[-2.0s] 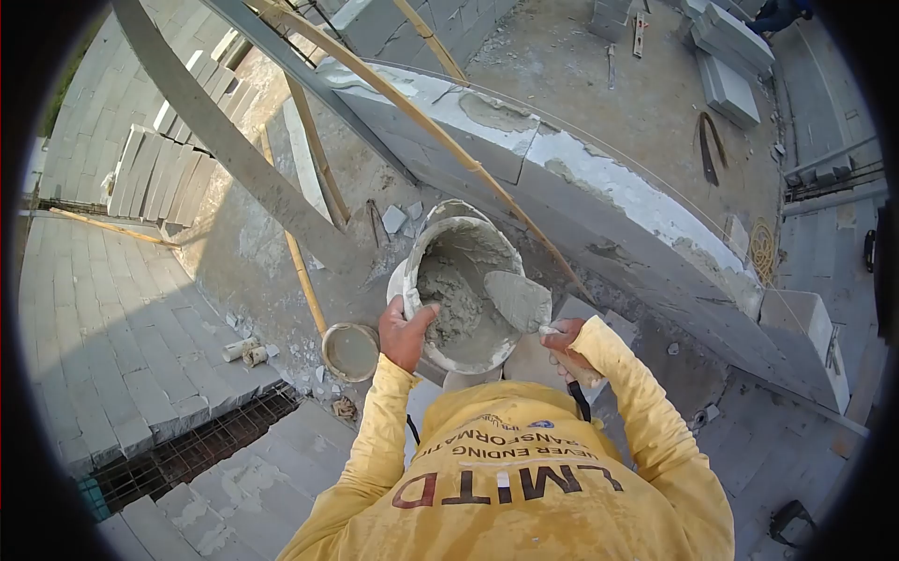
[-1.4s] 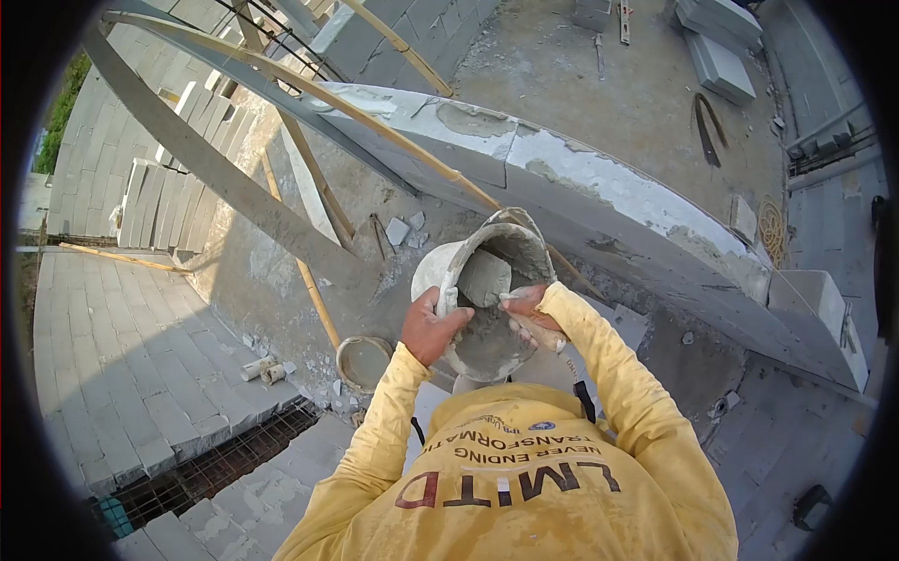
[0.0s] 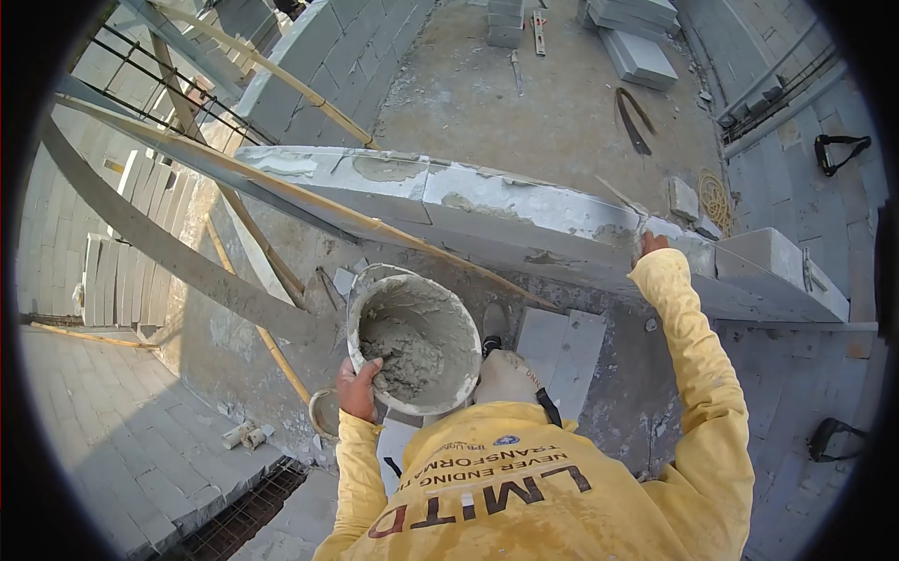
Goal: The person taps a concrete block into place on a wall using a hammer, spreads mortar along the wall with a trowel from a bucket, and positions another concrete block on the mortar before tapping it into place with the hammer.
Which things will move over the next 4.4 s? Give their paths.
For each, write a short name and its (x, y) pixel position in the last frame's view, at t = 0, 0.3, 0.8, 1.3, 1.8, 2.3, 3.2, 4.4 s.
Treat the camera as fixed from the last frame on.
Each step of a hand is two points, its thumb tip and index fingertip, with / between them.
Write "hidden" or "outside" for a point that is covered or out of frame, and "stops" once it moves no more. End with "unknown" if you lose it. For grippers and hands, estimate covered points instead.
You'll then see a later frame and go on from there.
white mortar bucket: (414, 342) (423, 337) (445, 336) (423, 323) (416, 332) (426, 331) (453, 332) (443, 336)
masonry trowel: (628, 205) (505, 322) (459, 367) (479, 326) (610, 209) (624, 204) (470, 331) (678, 241)
left hand: (376, 363)/(373, 350) (397, 356)/(392, 345) (417, 333)/(411, 327) (385, 340)/(383, 330) (376, 346)/(372, 332) (383, 347)/(380, 332) (422, 335)/(417, 331) (402, 345)/(403, 334)
right hand: (631, 264)/(641, 239) (530, 361)/(538, 345) (492, 394)/(491, 372) (530, 355)/(518, 347) (635, 269)/(641, 241) (643, 272)/(647, 239) (476, 370)/(485, 348) (676, 298)/(687, 278)

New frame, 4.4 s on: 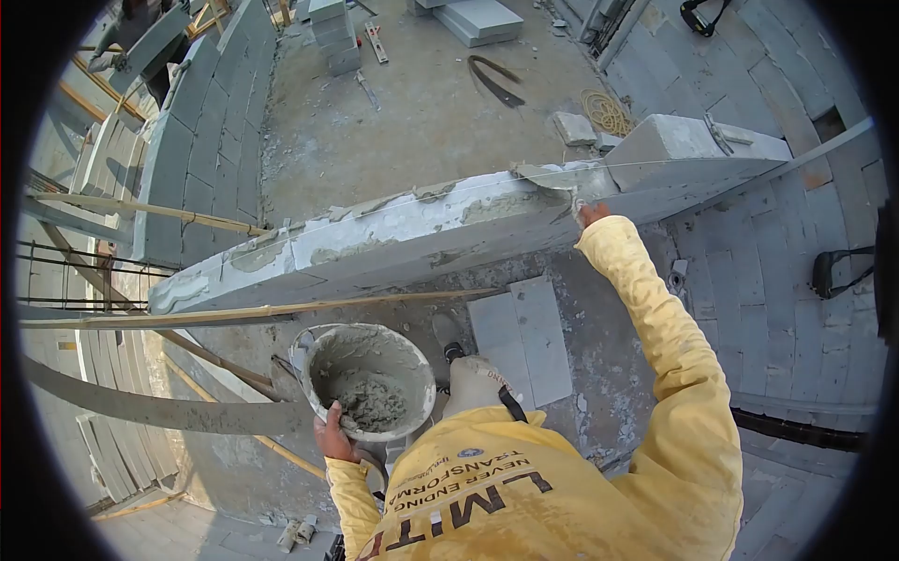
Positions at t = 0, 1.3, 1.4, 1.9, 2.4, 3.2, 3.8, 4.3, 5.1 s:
masonry trowel: (553, 181) (595, 184) (587, 181) (587, 195) (563, 221) (640, 184) (640, 192) (623, 201) (638, 217)
right hand: (578, 238)/(582, 211) (604, 236)/(617, 218) (593, 218)/(610, 213) (574, 256)/(591, 234) (565, 281)/(581, 256) (664, 199)/(673, 213) (654, 239)/(666, 226) (643, 250)/(657, 235) (659, 251)/(673, 247)

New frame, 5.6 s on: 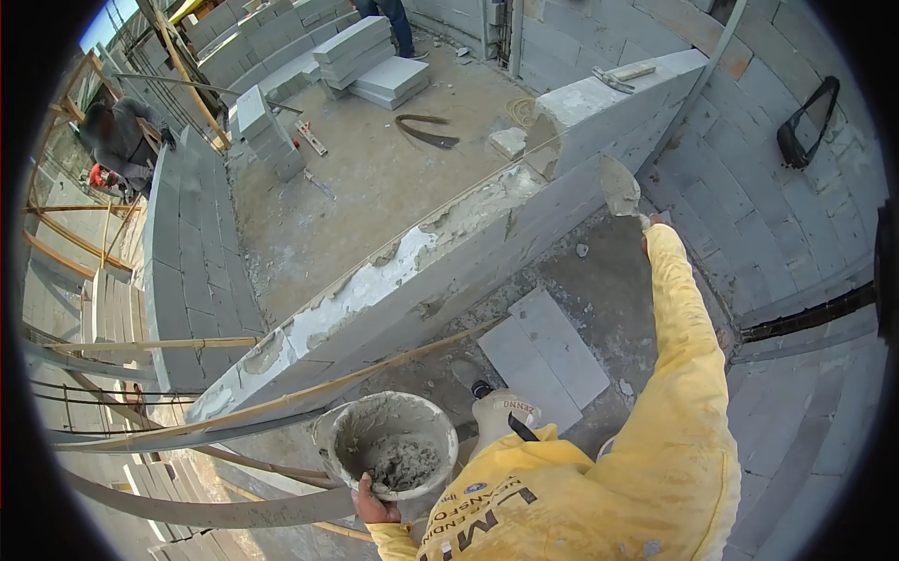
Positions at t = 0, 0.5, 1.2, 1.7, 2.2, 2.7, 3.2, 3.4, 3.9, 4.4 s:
white mortar bucket: (392, 445) (394, 441) (366, 469) (378, 494) (378, 488) (370, 485) (374, 485) (372, 480) (371, 476) (377, 487)
masonry trowel: (622, 192) (427, 431) (375, 459) (285, 356) (314, 357) (388, 311) (423, 284) (427, 315) (323, 368) (321, 345)
left hand: (366, 475)/(363, 466) (374, 463)/(368, 461) (360, 496)/(361, 492) (375, 519)/(373, 517) (375, 517)/(372, 514) (366, 514)/(364, 510) (366, 510)/(364, 507) (364, 504)/(361, 501) (359, 502)/(358, 500) (368, 514)/(364, 510)
right hand: (638, 229)/(648, 218) (460, 446)/(453, 423) (404, 449)/(405, 463) (337, 370)/(320, 351) (353, 359)/(348, 350) (429, 342)/(423, 313) (443, 330)/(448, 302) (451, 357)/(455, 328) (359, 406)/(357, 374) (345, 394)/(351, 364)

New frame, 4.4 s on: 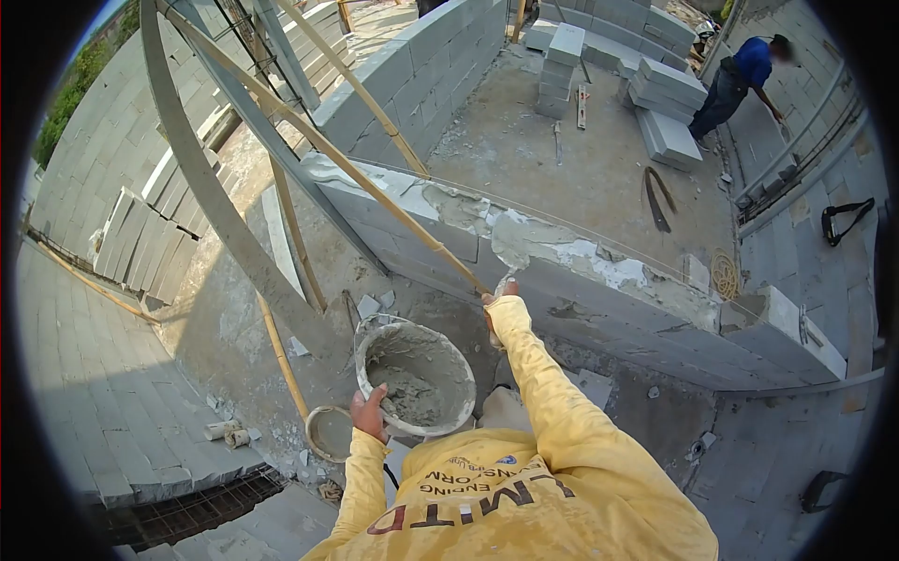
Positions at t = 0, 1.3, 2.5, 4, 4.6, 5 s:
white mortar bucket: (414, 379) (427, 373) (400, 374) (335, 304) (299, 315) (289, 343)
masonry trowel: (511, 250) (639, 301) (476, 304) (357, 312) (305, 332) (334, 237)
left hand: (381, 387)/(377, 380) (388, 379)/(387, 369) (368, 383)/(366, 375) (323, 328)/(318, 325) (277, 333)/(278, 331) (265, 368)/(262, 361)
right hand: (484, 298)/(509, 285) (597, 338)/(622, 336) (481, 365)/(493, 341) (354, 326)/(362, 335) (321, 328)/(326, 343) (338, 272)/(343, 271)

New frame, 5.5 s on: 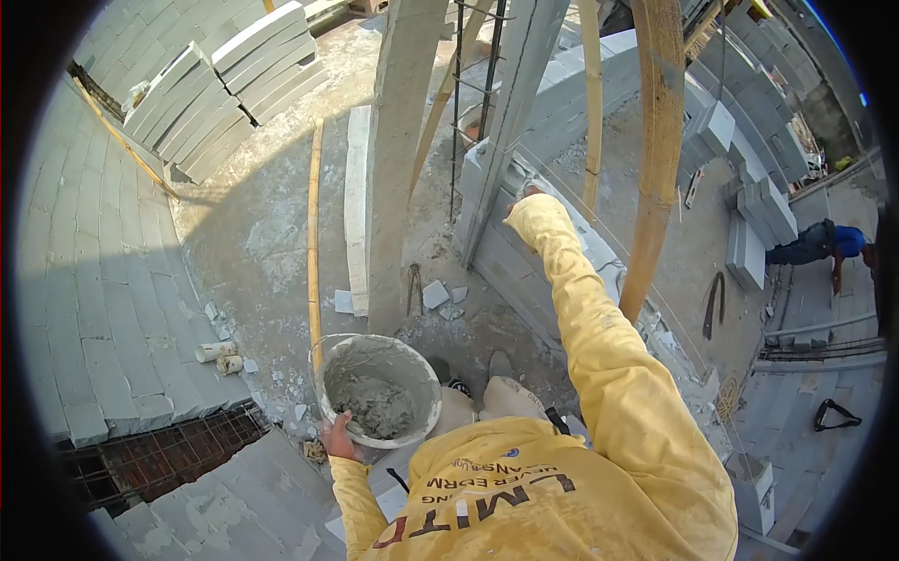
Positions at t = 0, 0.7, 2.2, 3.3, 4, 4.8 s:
white mortar bucket: (378, 390) (371, 385) (384, 380) (425, 389) (421, 394) (400, 368)
masonry trowel: (517, 182) (527, 180) (594, 285) (436, 412) (557, 304) (582, 302)
left hand: (346, 416)/(337, 402) (338, 406)/(333, 392) (348, 398)/(343, 384) (399, 391)/(389, 397) (383, 412)/(374, 400) (367, 391)/(362, 379)
right hand: (507, 216)/(531, 197) (526, 215)/(544, 217) (545, 304)/(572, 311) (436, 437)/(438, 427) (534, 362)/(546, 346) (520, 330)/(557, 322)

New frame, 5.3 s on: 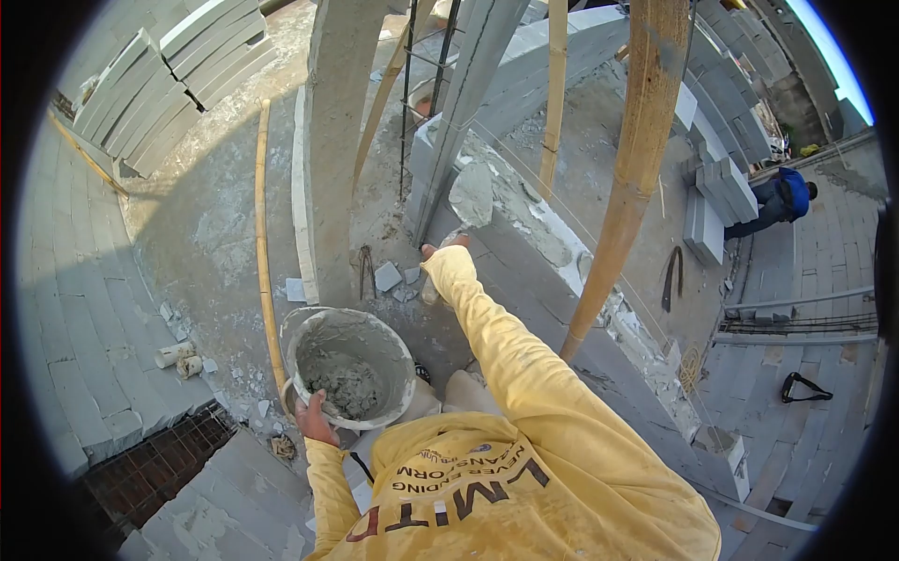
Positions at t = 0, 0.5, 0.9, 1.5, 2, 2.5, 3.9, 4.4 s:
white mortar bucket: (350, 367) (347, 370) (344, 370) (345, 374) (367, 375) (384, 387) (518, 422) (467, 381)
masonry trowel: (471, 202) (549, 275) (570, 248) (527, 244) (542, 301) (516, 311) (530, 436) (572, 451)
left hand: (320, 393)/(314, 381) (316, 397)/(311, 385) (311, 395)/(307, 386) (312, 399)/(307, 388) (333, 399)/(328, 384) (349, 411)/(342, 397) (497, 435)/(489, 423) (450, 387)/(441, 388)
right hand: (427, 253)/(459, 248) (505, 327)/(527, 325) (522, 266)/(543, 274) (476, 279)/(511, 275) (492, 329)/(520, 326) (483, 351)/(503, 342) (542, 465)/(531, 459) (568, 483)/(571, 477)

